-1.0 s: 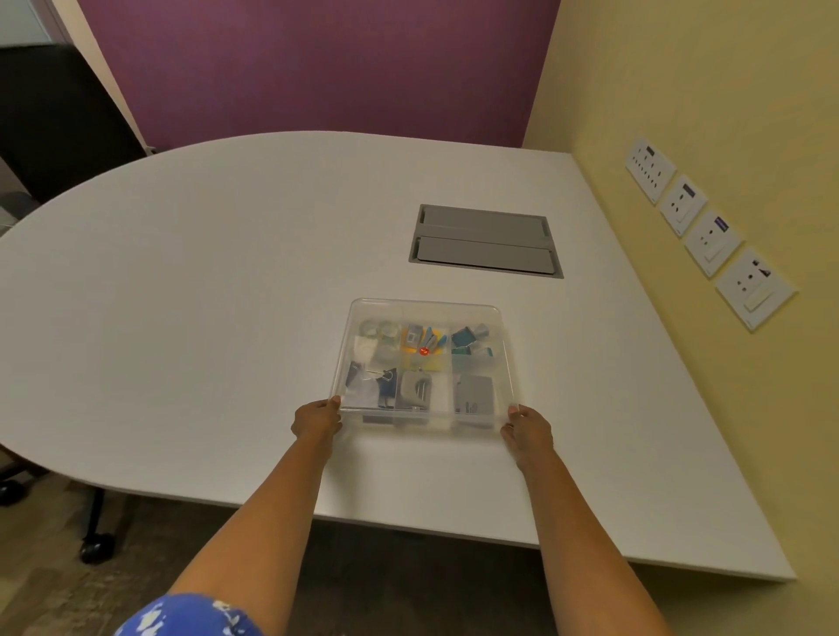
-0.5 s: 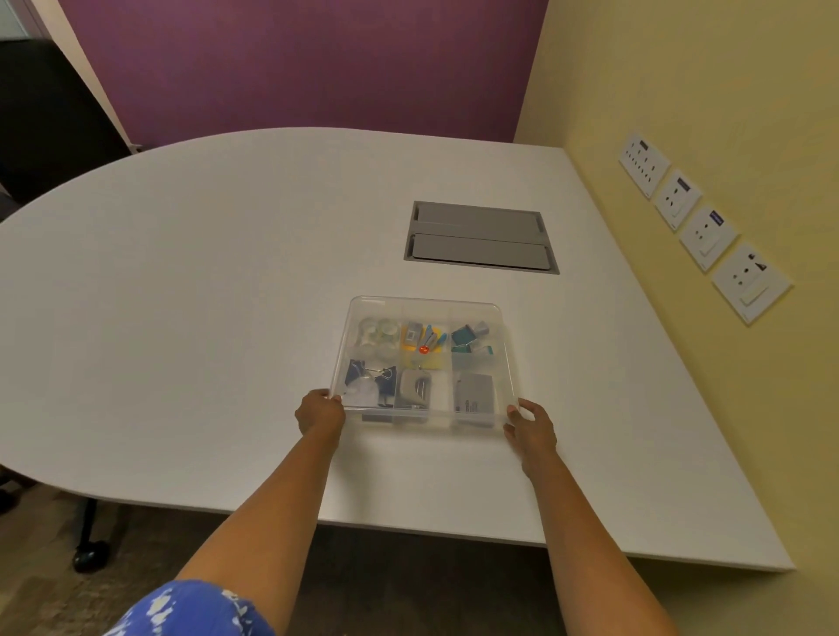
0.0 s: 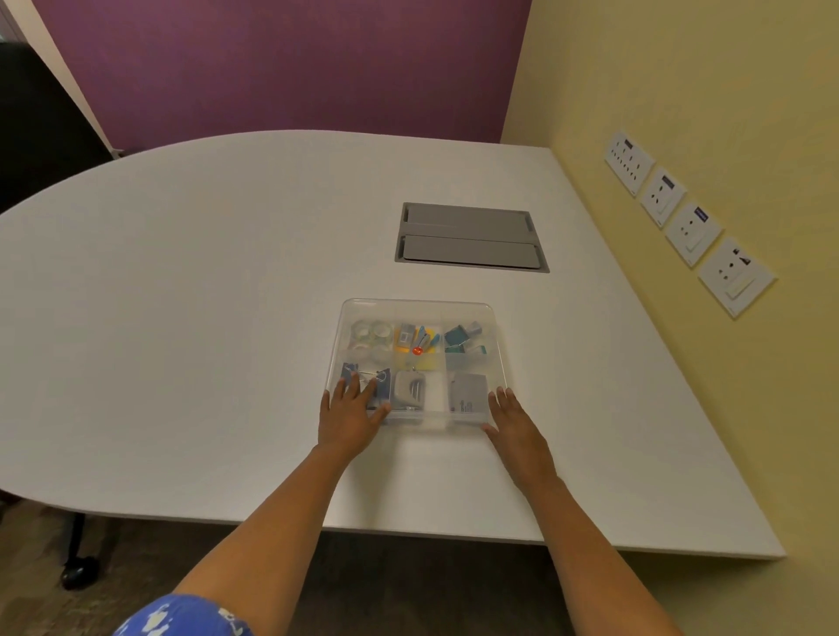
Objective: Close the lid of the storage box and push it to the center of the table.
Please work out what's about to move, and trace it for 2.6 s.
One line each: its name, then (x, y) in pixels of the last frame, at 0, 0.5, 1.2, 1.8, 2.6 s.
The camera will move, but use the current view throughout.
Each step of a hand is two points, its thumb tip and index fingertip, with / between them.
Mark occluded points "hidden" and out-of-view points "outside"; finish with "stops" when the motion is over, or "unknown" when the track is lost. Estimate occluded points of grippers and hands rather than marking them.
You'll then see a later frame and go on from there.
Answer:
left hand: (386, 401)/(371, 375) (391, 404)/(371, 374) (389, 389)/(374, 364) (395, 352)/(373, 329) (395, 350)/(377, 324)
right hand: (485, 437)/(493, 402) (501, 468)/(493, 418) (459, 391)/(476, 367) (442, 354)/(461, 331) (446, 345)/(461, 329)

